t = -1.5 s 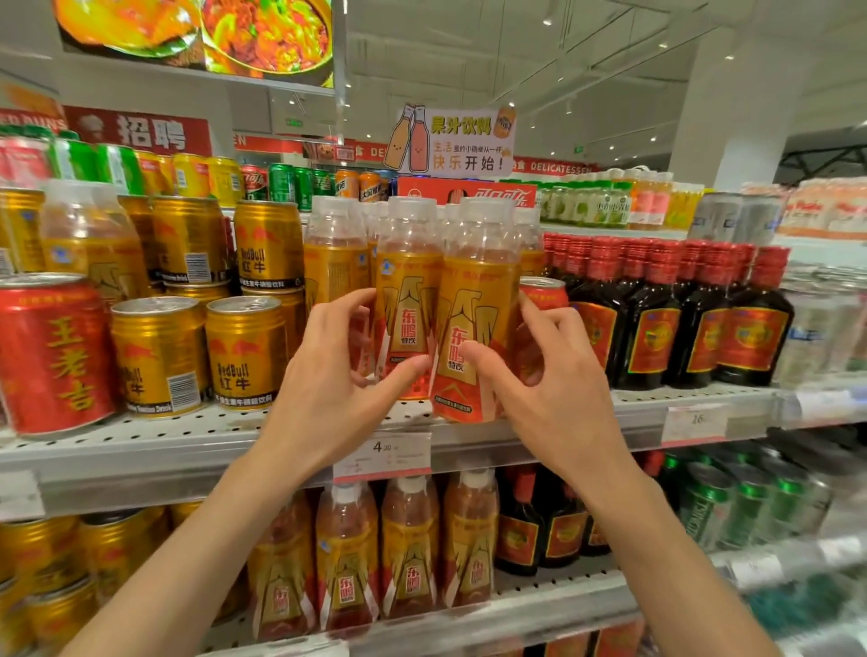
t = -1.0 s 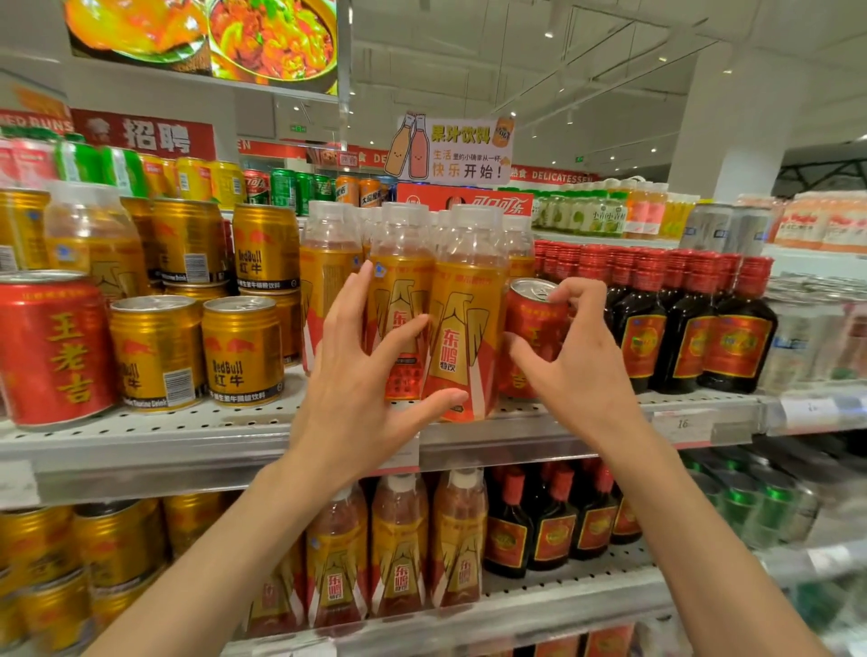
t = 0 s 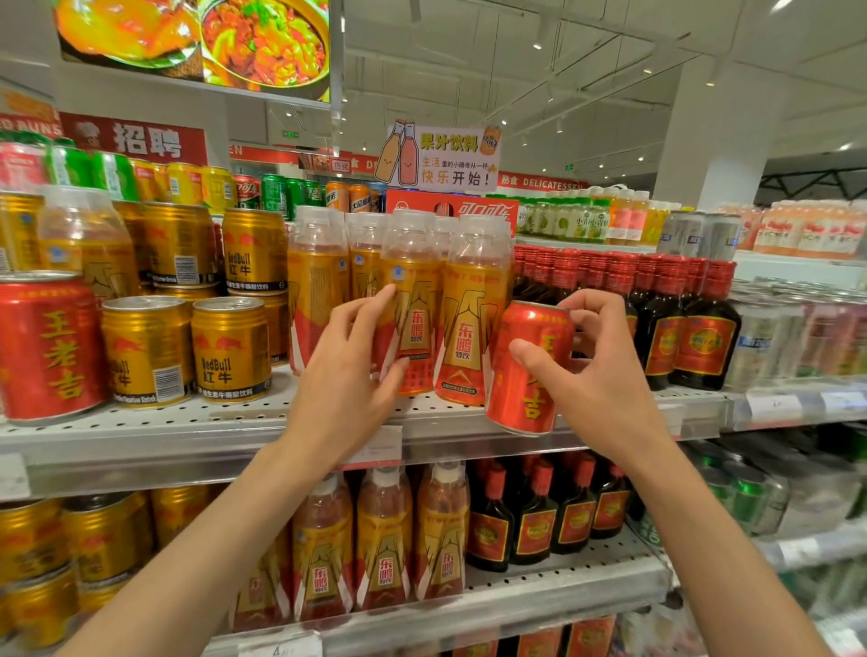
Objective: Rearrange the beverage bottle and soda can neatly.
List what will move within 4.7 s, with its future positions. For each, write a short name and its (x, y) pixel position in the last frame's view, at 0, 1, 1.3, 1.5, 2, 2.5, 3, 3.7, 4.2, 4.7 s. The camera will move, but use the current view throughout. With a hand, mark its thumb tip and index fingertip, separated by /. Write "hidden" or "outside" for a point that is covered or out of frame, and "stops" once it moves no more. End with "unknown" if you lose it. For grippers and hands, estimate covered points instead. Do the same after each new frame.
red Wanglaoji herbal tea can: (528, 368) (374, 562) outside outside outside outside outside outside outside outside
left hand: (408, 359)/(387, 280) (161, 567)/(162, 519) outside outside outside outside outside outside outside outside
right hand: (515, 345)/(560, 307) (356, 555)/(401, 486) (163, 645)/(240, 575) outside/(116, 615) outside outside outside outside outside outside

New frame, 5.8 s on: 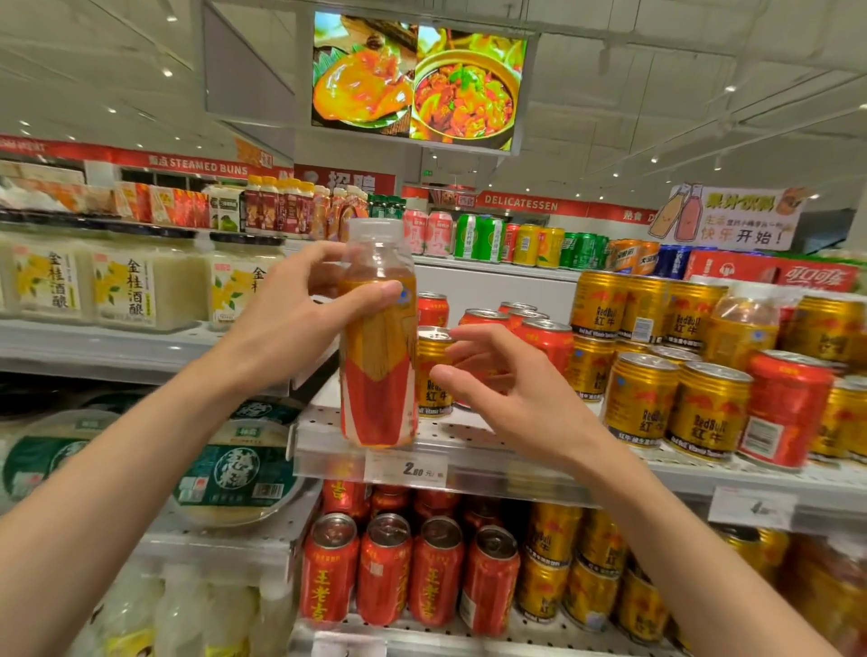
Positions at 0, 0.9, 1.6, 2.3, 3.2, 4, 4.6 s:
yellow and red energy drink bottle: (378, 339) (602, 527) outside outside outside outside outside
left hand: (394, 283)/(374, 251) (462, 475)/(460, 443) (746, 593)/(717, 558) outside/(862, 524) outside outside outside
right hand: (433, 374)/(443, 332) (581, 568)/(590, 520) outside outside outside outside outside

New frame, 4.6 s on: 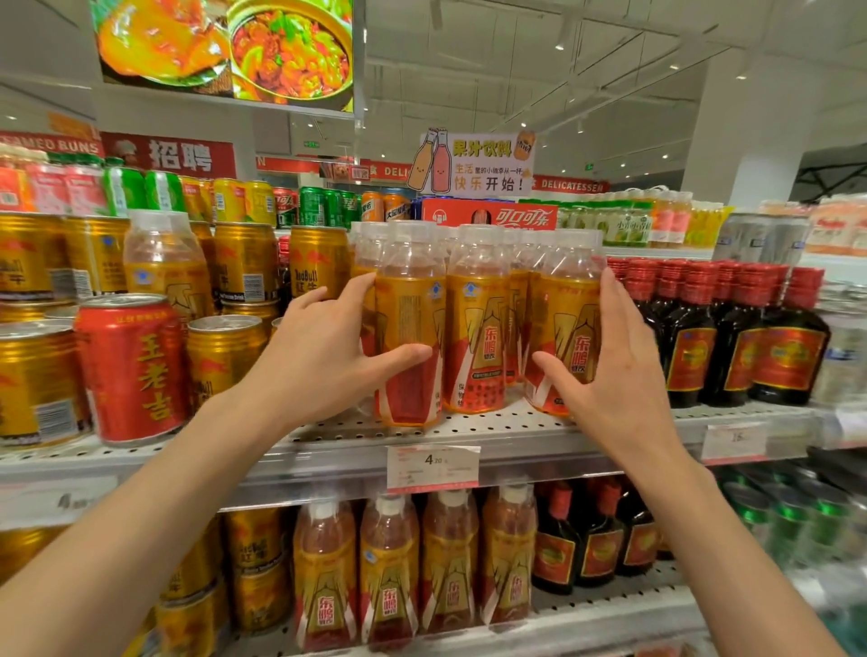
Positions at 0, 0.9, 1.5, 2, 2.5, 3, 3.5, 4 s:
red Wanglaoji herbal tea can: (133, 368) (133, 368) (133, 368) (133, 368) (133, 368) (120, 368) (58, 426) (32, 631)
yellow and red energy drink bottle: (477, 321) (475, 321) (455, 313) (455, 313) (455, 313) hidden hidden hidden
left hand: (429, 342)/(376, 263) (413, 354)/(374, 279) (372, 358)/(353, 307) (232, 431)/(219, 386) (84, 366)/(82, 303) (18, 362)/(34, 333) outside outside
right hand: (538, 350)/(612, 271) (467, 378)/(493, 361) (461, 390)/(465, 364) (398, 419)/(398, 399) (168, 323)/(184, 297) (59, 369)/(127, 305) outside/(69, 340) outside/(77, 541)

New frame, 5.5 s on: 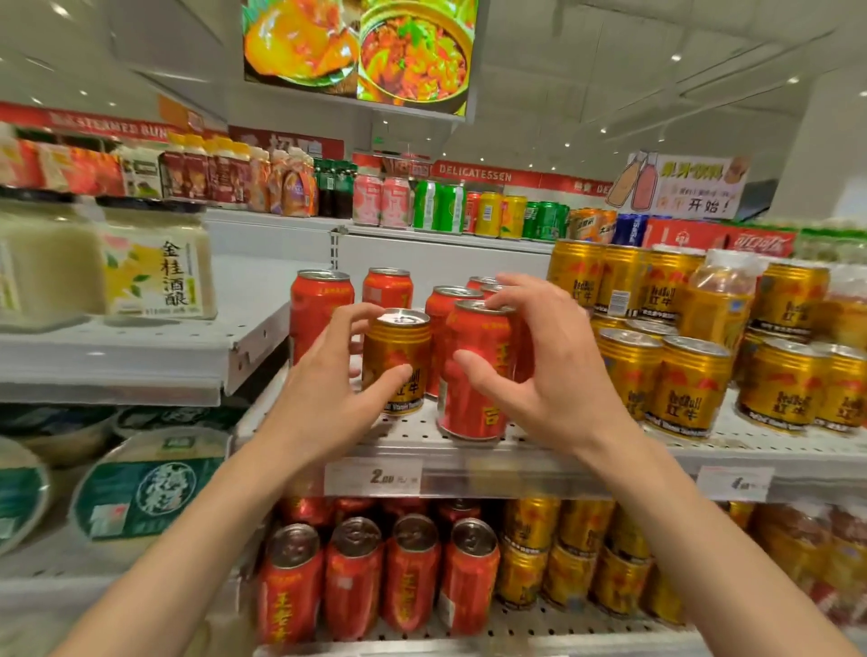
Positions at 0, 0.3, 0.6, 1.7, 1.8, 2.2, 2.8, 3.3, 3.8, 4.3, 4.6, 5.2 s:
red Wanglaoji herbal tea can: (477, 370) (479, 373) (478, 371) (403, 353) stops
gold Red Bull can: (397, 362) (391, 364) (365, 367) (383, 423) (407, 435) (545, 481) (848, 581) outside (788, 389) (775, 395) stops
yellow and red energy drink bottle: (715, 309) (715, 309) (715, 309) (715, 309) (715, 309) (715, 309) (715, 309) (715, 309) (715, 309) (715, 309) (715, 309) (749, 290)
left hand: (411, 369)/(387, 306) (415, 377)/(380, 309) (394, 387)/(350, 311) (364, 402)/(352, 384) (378, 404)/(378, 397) (488, 448)/(482, 406) (711, 571)/(686, 534) (774, 499)/(752, 466) (773, 369)/(739, 340) (839, 392)/(789, 331) outside/(780, 331) (863, 394)/(775, 333)
right hand: (463, 354)/(490, 305) (466, 355)/(491, 308) (466, 360)/(490, 315) (381, 494)/(403, 360) (390, 497)/(416, 366) (539, 528)/(566, 423) outside outside (804, 433)/(816, 334) (825, 417)/(812, 330) (786, 306)/(768, 285) (746, 290)/(744, 252)

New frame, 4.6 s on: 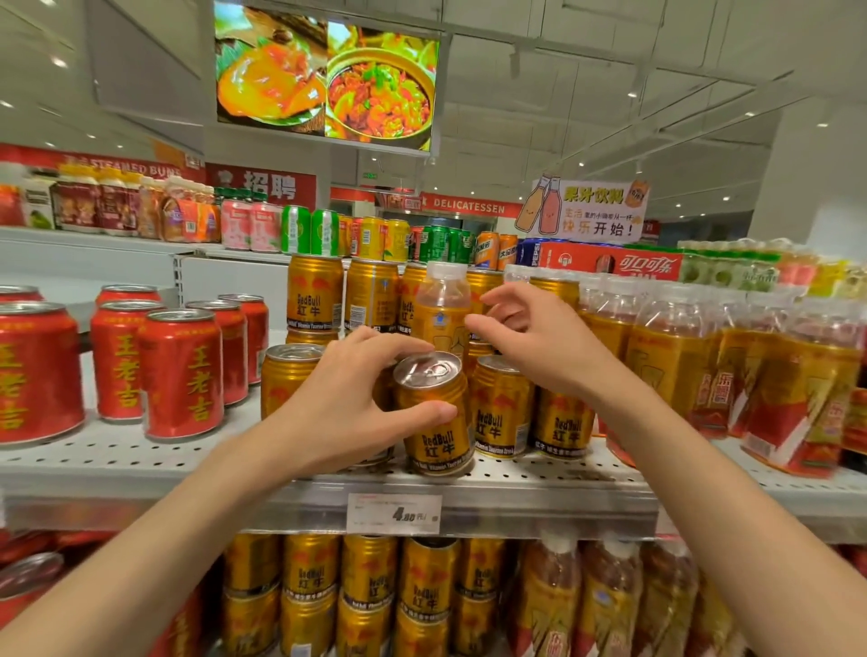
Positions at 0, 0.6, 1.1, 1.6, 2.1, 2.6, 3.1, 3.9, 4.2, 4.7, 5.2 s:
gold Red Bull can: (433, 413) (434, 413) (436, 412) (429, 394) stops
yellow and red energy drink bottle: (442, 325) (459, 302) (543, 273) (546, 385) (539, 394) (569, 543) (765, 605) (783, 390) (744, 386) stops
left hand: (454, 411)/(442, 343) (459, 409)/(440, 345) (469, 397)/(449, 341) (469, 377)/(437, 345) (426, 409)/(426, 379) (405, 579)/(406, 543) (599, 600)/(592, 566) (694, 408)/(652, 339) (701, 409)/(658, 336) (734, 423)/(651, 337) (765, 444)/(653, 335)
right hand: (464, 316)/(478, 297) (427, 300)/(468, 264) (530, 237)/(549, 230) (528, 369)/(552, 324) (519, 382)/(549, 325) (557, 524)/(574, 463) (772, 602)/(753, 532) (792, 386)/(811, 327) (739, 409)/(782, 328) (844, 391)/(864, 357) (792, 424)/(857, 360)

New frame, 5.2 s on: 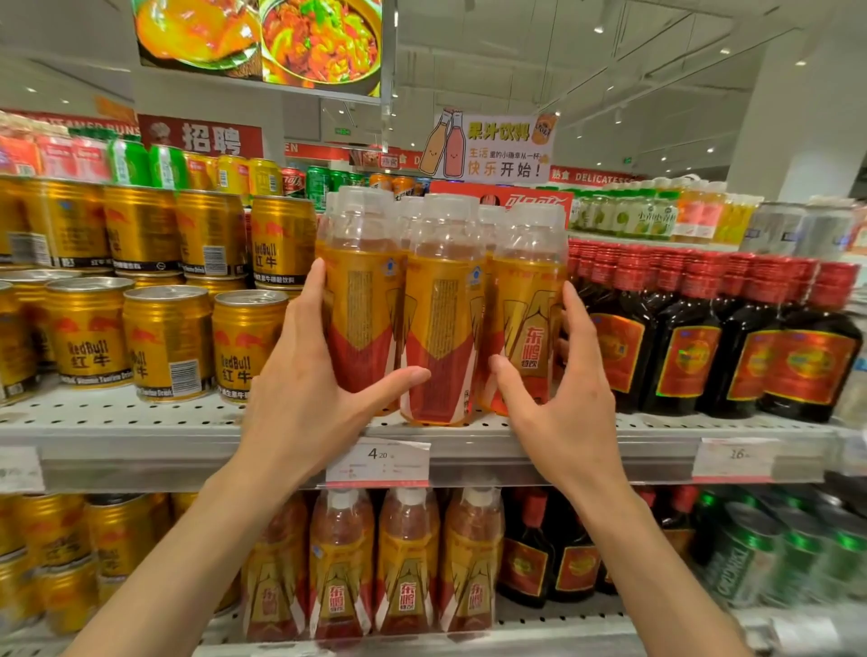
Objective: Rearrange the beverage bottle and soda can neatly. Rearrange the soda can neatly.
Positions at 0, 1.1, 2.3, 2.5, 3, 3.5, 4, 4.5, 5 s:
yellow and red energy drink bottle: (363, 301) (384, 308) (384, 308) hidden hidden hidden hidden hidden hidden
yellow and red energy drink bottle: (526, 312) (464, 312) hidden hidden hidden hidden hidden hidden hidden
left hand: (427, 377)/(315, 252) (140, 509)/(163, 445) outside outside outside outside outside outside outside
right hand: (495, 356)/(570, 278) (372, 517)/(388, 478) outside outside outside outside outside outside outside

